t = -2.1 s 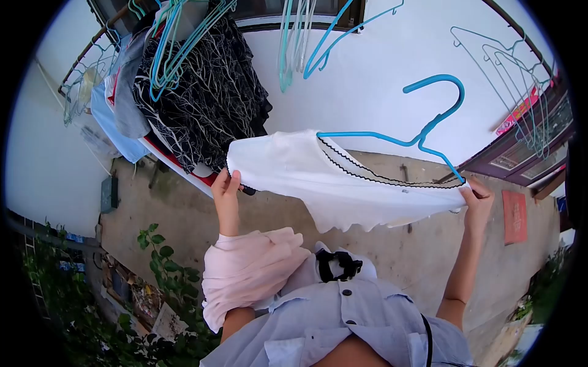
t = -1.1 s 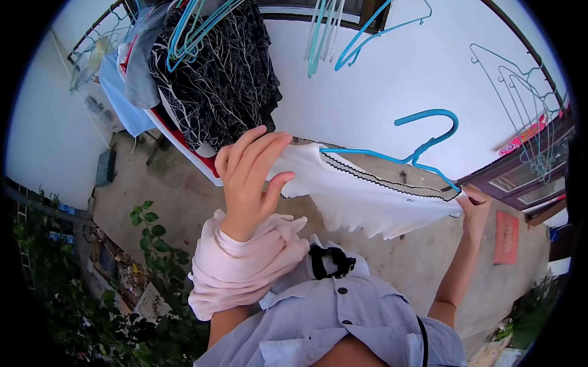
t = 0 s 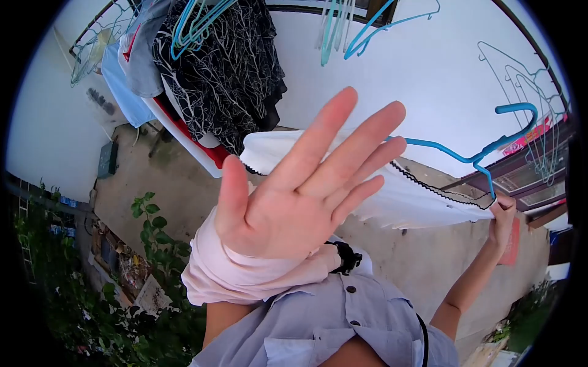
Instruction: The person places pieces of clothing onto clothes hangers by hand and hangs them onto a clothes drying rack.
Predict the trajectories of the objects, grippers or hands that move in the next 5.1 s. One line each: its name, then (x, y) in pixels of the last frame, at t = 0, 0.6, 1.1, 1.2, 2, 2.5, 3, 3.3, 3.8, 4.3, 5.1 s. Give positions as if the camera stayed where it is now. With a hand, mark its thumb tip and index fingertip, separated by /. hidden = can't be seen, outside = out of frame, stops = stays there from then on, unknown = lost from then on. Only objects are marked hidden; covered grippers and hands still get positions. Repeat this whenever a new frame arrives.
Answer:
white top with black trim: (404, 200) (419, 206) (455, 201) (457, 201) (397, 230) (380, 221) (383, 226) (403, 234) (405, 208) (399, 202) (453, 179)
blue plastic hanger: (476, 160) (324, 120) (284, 126) (279, 124) (417, 199) (446, 215) (446, 233) (436, 216) (483, 214) (513, 209) (536, 173)
pink garment with white lace: (248, 273) (328, 245) (307, 248) (304, 247) (289, 243) (267, 217) (257, 217) (266, 229) (268, 237) (269, 243) (293, 218)
left hand: (242, 130)/(347, 99) (341, 133)/(321, 142) (285, 125)/(282, 142) (279, 123)/(279, 142) (403, 196)/(399, 195) (372, 184)/(389, 198) (357, 194)/(367, 195) (375, 230)/(386, 233) (337, 166)/(342, 142) (272, 125)/(287, 100) (386, 142)/(386, 122)
right hand: (490, 201)/(486, 199) (525, 202)/(517, 177) (505, 235)/(504, 233) (512, 248)/(510, 241) (433, 222)/(434, 188) (435, 218)/(432, 213) (436, 237)/(433, 232) (429, 221)/(429, 221) (477, 213)/(472, 215) (517, 205)/(504, 218) (542, 162)/(531, 168)

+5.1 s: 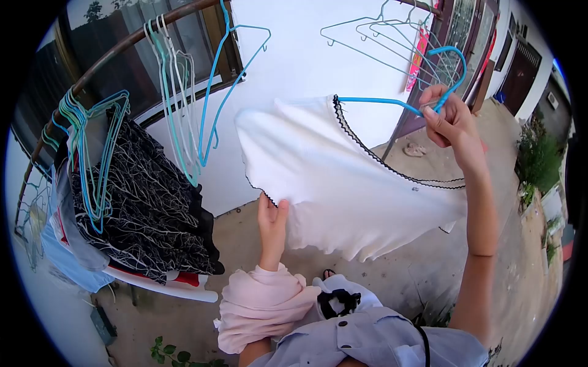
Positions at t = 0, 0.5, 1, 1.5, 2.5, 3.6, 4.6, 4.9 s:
white top with black trim: (354, 188) (377, 79) (339, 57) (305, 35) (291, 35) (334, 62) (361, 70) (363, 70)
blue plastic hanger: (427, 112) (374, 1) (352, 8) stops
pink garment with white lace: (262, 303) (312, 179) (297, 158) (272, 143) (264, 152) (268, 174) (300, 117) (300, 99)
left hand: (285, 198)/(277, 181) (316, 82)/(315, 81) (308, 107)/(305, 109) (301, 117)/(296, 114) (296, 124)/(292, 120) (295, 114)/(296, 115) (327, 29)/(322, 16) (324, 17)/(325, 11)
right hand: (425, 101)/(419, 113) outside (361, 20)/(359, 15) (319, 50)/(323, 42) (322, 51)/(310, 42) (386, 137)/(391, 131) (406, 67)/(405, 68) (407, 57)/(412, 59)

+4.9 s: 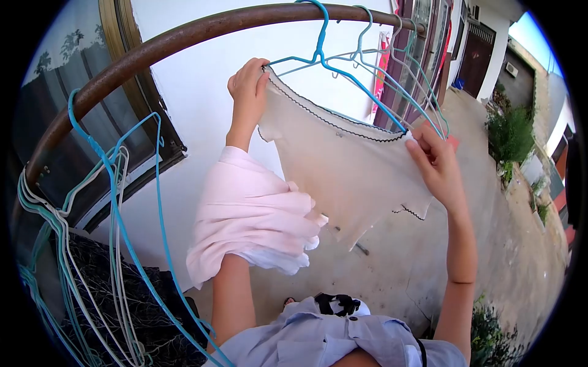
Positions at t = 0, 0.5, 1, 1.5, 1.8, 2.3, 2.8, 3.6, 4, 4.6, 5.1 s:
white top with black trim: (340, 170) (336, 177) (333, 184) (341, 180) (332, 181) (332, 192) (347, 221) (381, 289) stops
pink garment with white lace: (253, 216) (235, 231) (225, 252) (236, 257) (249, 263) (254, 294) outside outside (276, 345) outside outside
left hand: (265, 72)/(265, 61) (234, 102)/(235, 96) (221, 139)/(225, 141) (242, 153)/(246, 158) (258, 167)/(263, 161) (260, 198)/(261, 191) (244, 274)/(242, 270) (219, 314)/(215, 310) (256, 355)/(253, 347) (268, 357)/(270, 345) (274, 363)/(290, 350)
right hand: (409, 139)/(416, 139) (416, 116)/(421, 113) (420, 116)/(425, 114) (438, 128)/(442, 125) (437, 189)/(441, 166) (370, 229)/(377, 209) (423, 201)/(422, 192) outside (283, 290)/(269, 281) (261, 357)/(255, 352) (333, 357)/(323, 347)

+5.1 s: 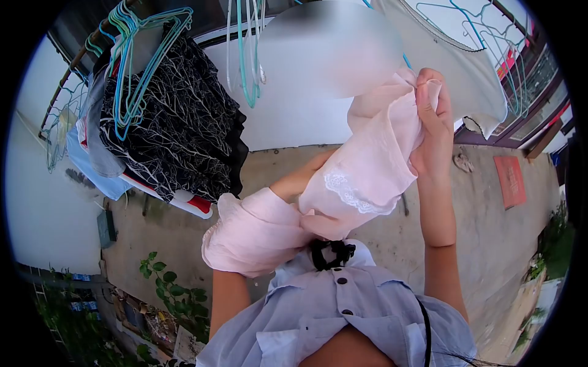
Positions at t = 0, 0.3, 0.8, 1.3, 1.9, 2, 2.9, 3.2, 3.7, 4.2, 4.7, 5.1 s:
blue plastic hanger: (406, 61) (406, 61) (406, 61) (406, 61) (317, 10) (321, 11) (382, 38) (360, 138) (361, 152) (355, 133) (401, 169) (393, 215)
pink garment with white lace: (372, 161) (383, 151) (361, 169) (326, 168) (286, 179) (285, 176) (289, 168) (296, 160) (312, 157) (355, 181) (327, 180) (317, 170)
plain pale pink garment: (253, 234) (251, 247) (259, 242) (246, 263) (242, 262) (241, 266) (251, 250) (261, 236) (261, 233) (277, 243) (274, 245) (283, 247)
left hand: (337, 149)/(352, 155) (325, 160)/(325, 147) (345, 157)/(342, 130) (274, 143)/(297, 141) (262, 143)/(261, 141) (253, 141)/(255, 137) (244, 132)/(261, 124) (253, 116)/(269, 109) (279, 115)/(275, 114) (322, 149)/(321, 155) (305, 146)/(299, 146) (282, 136)/(262, 106)
right hand: (429, 82)/(424, 75) (434, 71)/(431, 70) (379, 126)/(379, 108) (389, 18)/(405, 3) outside outside outside (347, 155)/(352, 142) (347, 163)/(351, 151) (356, 146)/(360, 137) (412, 164)/(416, 185) (414, 216)/(421, 231)

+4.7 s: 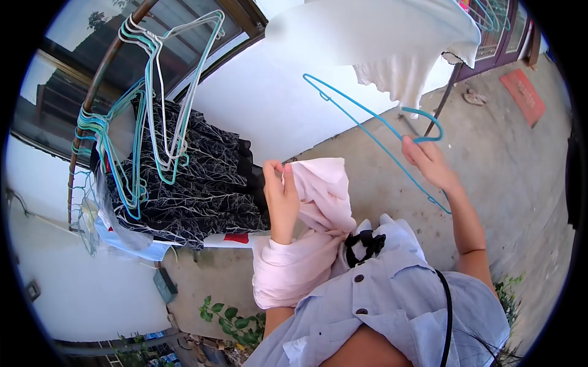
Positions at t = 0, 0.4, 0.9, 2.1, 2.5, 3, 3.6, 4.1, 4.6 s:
blue plastic hanger: (395, 147) (404, 197) (362, 173) (332, 98) (363, 128) (371, 106) (388, 106) (399, 120) (335, 150)
pink garment with white lace: (322, 188) (304, 185) (329, 199) (345, 165) (333, 153) (338, 167) (354, 142) (319, 167) (334, 195)
plain pale pink garment: (289, 266) (293, 268) (306, 277) (284, 272) (284, 260) (283, 261) (287, 264) (274, 273) (268, 266)
left hand: (287, 164)/(283, 166) (256, 169)/(228, 149) (290, 186)/(265, 153) (304, 156)/(316, 147) (333, 139)/(335, 125) (296, 161)/(288, 143) (302, 161)/(310, 152) (241, 168)/(251, 158) (326, 188)/(325, 174)
right hand: (404, 138)/(418, 157) (425, 193)/(438, 206) (348, 191)/(356, 175) (342, 106)/(350, 105) (347, 146)/(356, 142) (363, 122)/(383, 112) (373, 59)/(361, 53) (376, 77)/(370, 73) (327, 182)/(327, 165)

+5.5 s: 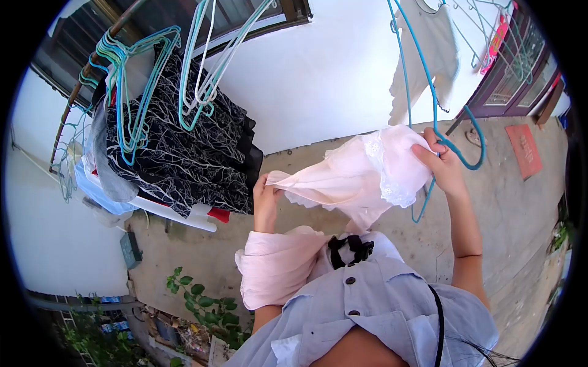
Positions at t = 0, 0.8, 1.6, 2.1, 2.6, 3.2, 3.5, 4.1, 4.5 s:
blue plastic hanger: (432, 124) (397, 211) (376, 197) (348, 192) (341, 165) (314, 194) (261, 194) (294, 189) (316, 161)
pink garment with white lace: (358, 174) (293, 193) (310, 189) (295, 191) (328, 190) (332, 199) (323, 187) (328, 192) (328, 184)
plain pale pink garment: (277, 264) (285, 256) (284, 261) (288, 260) (281, 260) (288, 260) (277, 268) (273, 273) (264, 271)
left hand: (274, 175)/(279, 173) (267, 162)/(266, 168) (259, 168)/(271, 167) (334, 174)/(340, 164) (319, 175)/(314, 175) (297, 195)/(293, 196) (241, 203)/(241, 206) (279, 196)/(275, 198) (253, 189)/(246, 185)
right hand: (414, 148)/(436, 152) (419, 216)/(416, 228) (381, 194)/(388, 200) (337, 197)/(340, 201) (353, 171)/(351, 163) (359, 173)/(349, 167) (392, 147)/(386, 142) (346, 172)/(338, 165) (374, 143)/(393, 136)

